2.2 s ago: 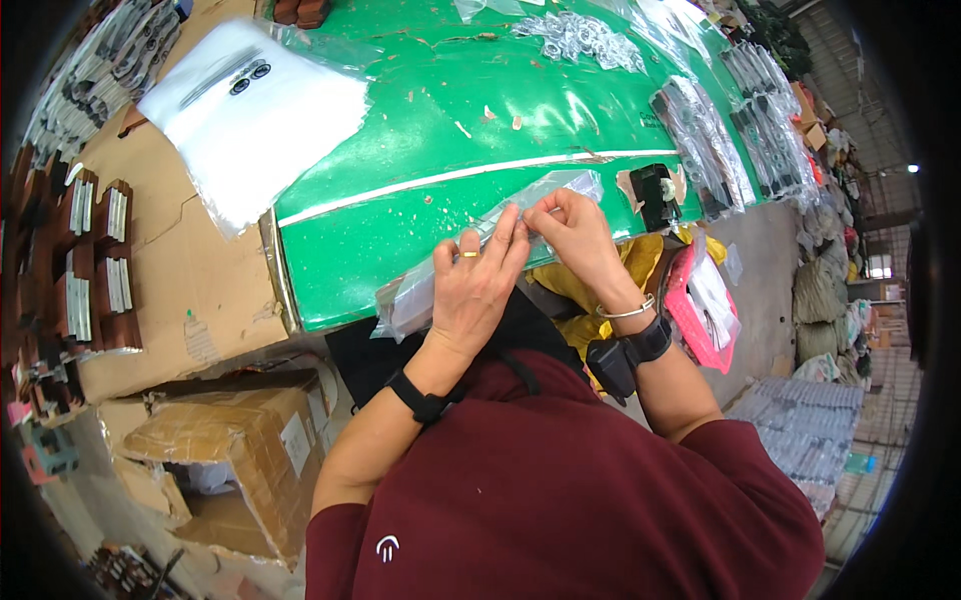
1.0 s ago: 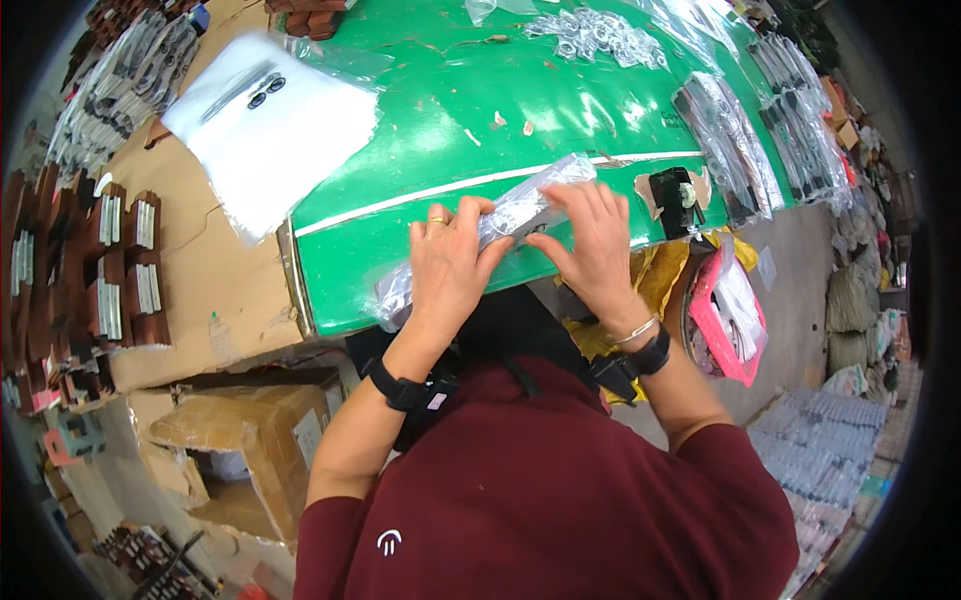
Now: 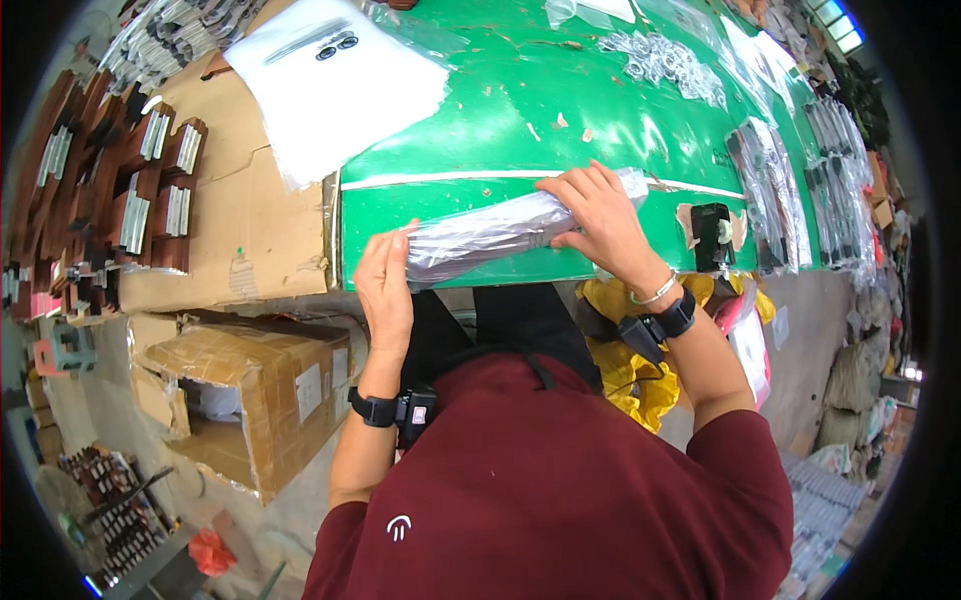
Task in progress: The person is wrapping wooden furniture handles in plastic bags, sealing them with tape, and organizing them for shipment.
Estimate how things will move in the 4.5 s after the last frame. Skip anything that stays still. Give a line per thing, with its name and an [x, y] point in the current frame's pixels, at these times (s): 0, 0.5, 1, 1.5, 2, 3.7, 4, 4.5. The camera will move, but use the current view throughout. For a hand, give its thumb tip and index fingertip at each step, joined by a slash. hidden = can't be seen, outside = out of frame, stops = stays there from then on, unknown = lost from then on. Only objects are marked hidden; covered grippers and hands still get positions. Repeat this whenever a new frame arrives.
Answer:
wooden handle in clear plastic bag: [514, 225] [537, 168] [555, 176] [550, 179] [555, 180] stops
left hand: [398, 236]/[412, 223] [462, 214]/[469, 201] [486, 261]/[483, 255] [467, 259]/[466, 254] [468, 258]/[468, 255] [499, 258]/[478, 220] [500, 260]/[486, 209] [496, 255]/[498, 218]
right hand: [560, 240]/[542, 186] [582, 162]/[576, 134] [710, 234]/[725, 218] [704, 267]/[727, 247] [712, 246]/[725, 242] [512, 232]/[512, 233] [512, 234]/[517, 239] [516, 254]/[528, 232]

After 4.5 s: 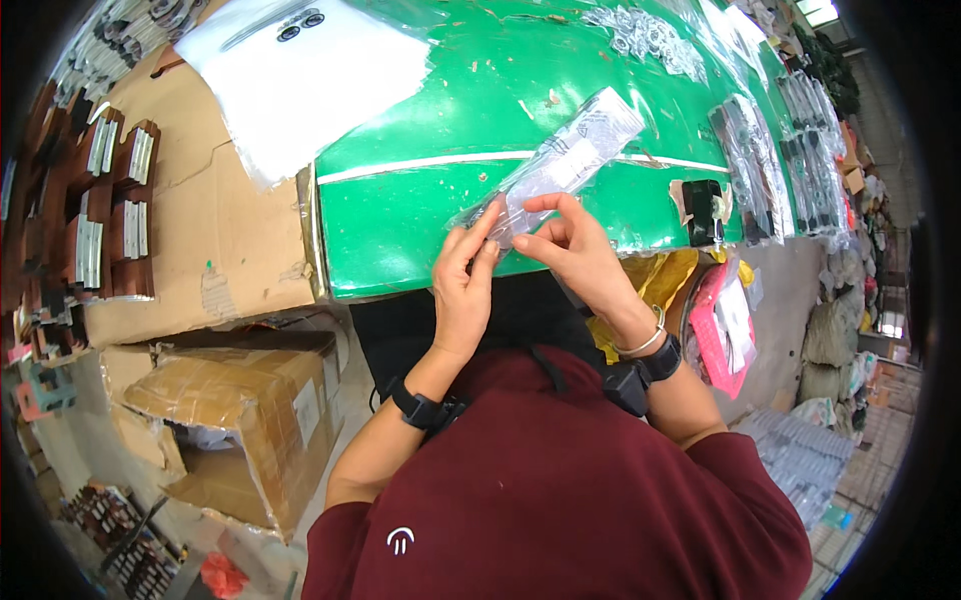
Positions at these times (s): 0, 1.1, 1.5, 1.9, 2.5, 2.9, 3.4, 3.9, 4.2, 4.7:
wooden handle in clear plastic bag: [559, 168] [553, 162] [543, 155] [547, 169] [633, 232] [756, 146] [723, 171] [728, 161] [733, 170] [733, 170]
dark-framed eyeglasses: hidden hidden [745, 350] [745, 350] [745, 350] [745, 350] [745, 350] [745, 350] [731, 351] [714, 351]
left hand: [495, 244]/[495, 205] [460, 250]/[453, 209] [476, 239]/[480, 166] [501, 232]/[480, 206] [562, 210]/[533, 203] [623, 143]/[604, 135] [508, 202]/[495, 187] [512, 207]/[497, 191] [456, 199]/[454, 184] [435, 196]/[431, 176]
right hand: [517, 242]/[526, 217] [510, 251]/[521, 245] [545, 247]/[552, 242] [564, 233]/[568, 212] [664, 250]/[693, 201] [731, 205]/[770, 182] [706, 203]/[727, 175] [717, 182]/[735, 162] [748, 304]/[751, 300] [711, 362]/[714, 360]

